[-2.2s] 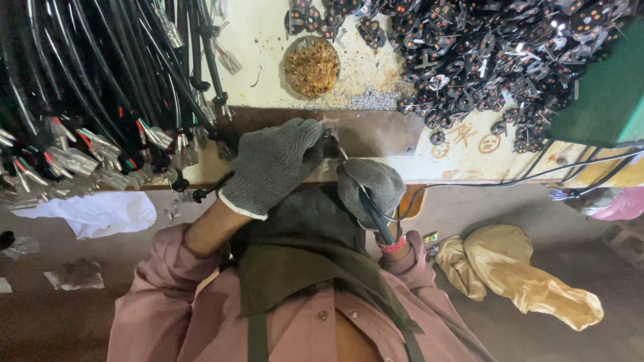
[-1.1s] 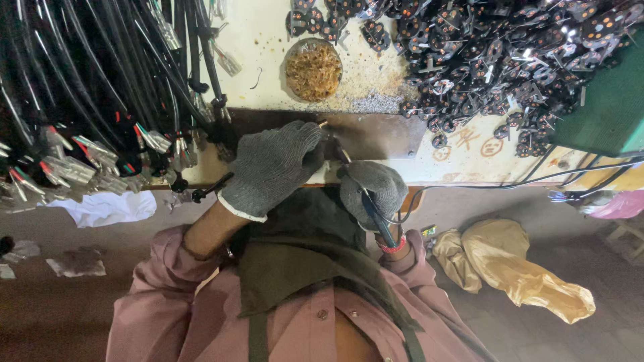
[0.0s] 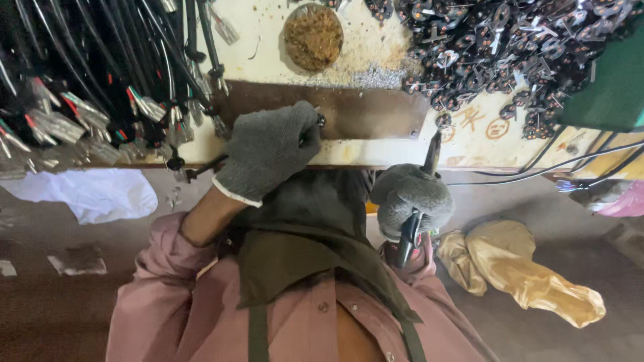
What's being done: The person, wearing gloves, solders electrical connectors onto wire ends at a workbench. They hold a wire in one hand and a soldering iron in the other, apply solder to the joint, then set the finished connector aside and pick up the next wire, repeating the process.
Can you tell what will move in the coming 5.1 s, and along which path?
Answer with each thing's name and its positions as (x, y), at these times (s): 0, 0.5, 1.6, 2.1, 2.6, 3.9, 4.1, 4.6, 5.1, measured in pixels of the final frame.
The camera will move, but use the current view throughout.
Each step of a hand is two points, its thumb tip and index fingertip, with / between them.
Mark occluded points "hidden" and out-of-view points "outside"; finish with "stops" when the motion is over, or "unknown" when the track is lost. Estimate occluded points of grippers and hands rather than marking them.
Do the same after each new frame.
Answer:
soldering iron: (420, 201) (366, 158) (383, 159) (377, 137) (375, 136) (376, 144) (377, 141) (379, 140) (381, 146)
black cable with red and green wires and connector: (215, 163) (226, 164) (309, 131) (282, 127) (282, 125) (276, 130) (275, 129) (279, 131) (284, 131)
left hand: (317, 126)/(308, 126) (329, 141)/(321, 129) (303, 158)/(290, 144) (306, 186)/(295, 171) (297, 133)/(302, 117) (222, 296)/(193, 269) (220, 297)/(191, 270) (208, 305)/(170, 282) outside
right hand: (383, 171)/(379, 165) (354, 131)/(365, 126) (352, 138)/(374, 122) (338, 112)/(362, 98) (337, 111)/(357, 98) (340, 113)/(357, 103) (342, 113)/(359, 103) (340, 115)/(354, 106) (344, 115)/(358, 111)

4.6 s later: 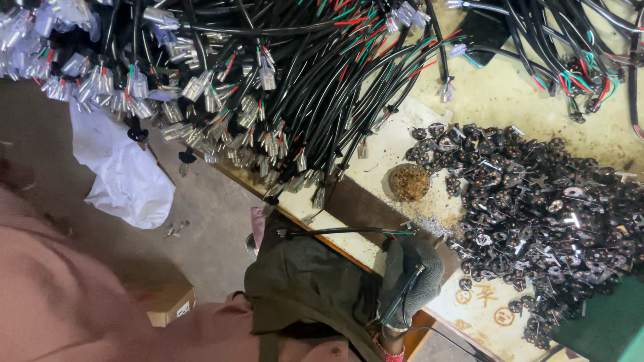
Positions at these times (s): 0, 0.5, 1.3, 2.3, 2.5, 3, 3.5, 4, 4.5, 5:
soldering iron: (413, 280) (411, 286) (397, 296) (414, 298) (409, 298) (412, 318) (399, 304) (396, 289) (396, 285) (403, 285)
black cable with red and green wires and connector: (342, 231) (345, 233) (373, 247) (375, 242) (377, 249) (370, 196) (376, 221) (382, 246) stops
left hand: (242, 325)/(247, 284) (157, 214)/(110, 164) (372, 253)/(381, 243) (374, 246)/(376, 237) (374, 256)/(375, 247) (368, 214)/(370, 209) (371, 228)/(373, 219) (376, 246)/(380, 238) stops
right hand: (391, 246)/(405, 246) (393, 248)/(406, 250) (373, 265)/(399, 260) (388, 261)/(393, 257) (377, 265)/(397, 259) (396, 280)/(424, 294) (383, 266)/(395, 260) (388, 257)/(400, 257) (376, 254)/(396, 246) (378, 260)/(405, 255)

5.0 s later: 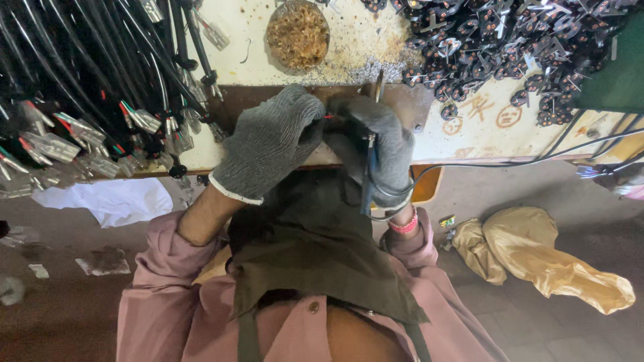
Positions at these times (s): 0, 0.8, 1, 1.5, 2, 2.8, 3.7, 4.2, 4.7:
soldering iron: (370, 149) (363, 185) (367, 182) (368, 180) (366, 182) (367, 186) (430, 136) (353, 159) (375, 169)
black cable with red and green wires and connector: (324, 117) (225, 170) (225, 170) (224, 169) (224, 170) (224, 172) (300, 112) (302, 104) (220, 172)
left hand: (320, 126)/(312, 118) (327, 134)/(313, 130) (325, 134)/(316, 126) (323, 130)/(313, 123) (328, 131)/(314, 128) (323, 136)/(312, 131) (302, 115)/(294, 112) (301, 115)/(291, 112) (317, 131)/(311, 129)
right hand: (331, 139)/(354, 115) (341, 167)/(346, 158) (345, 165)/(352, 158) (344, 162)/(350, 156) (346, 161)/(351, 155) (346, 165)/(353, 157) (413, 94)/(428, 87) (350, 138)/(341, 121) (362, 157)/(365, 144)

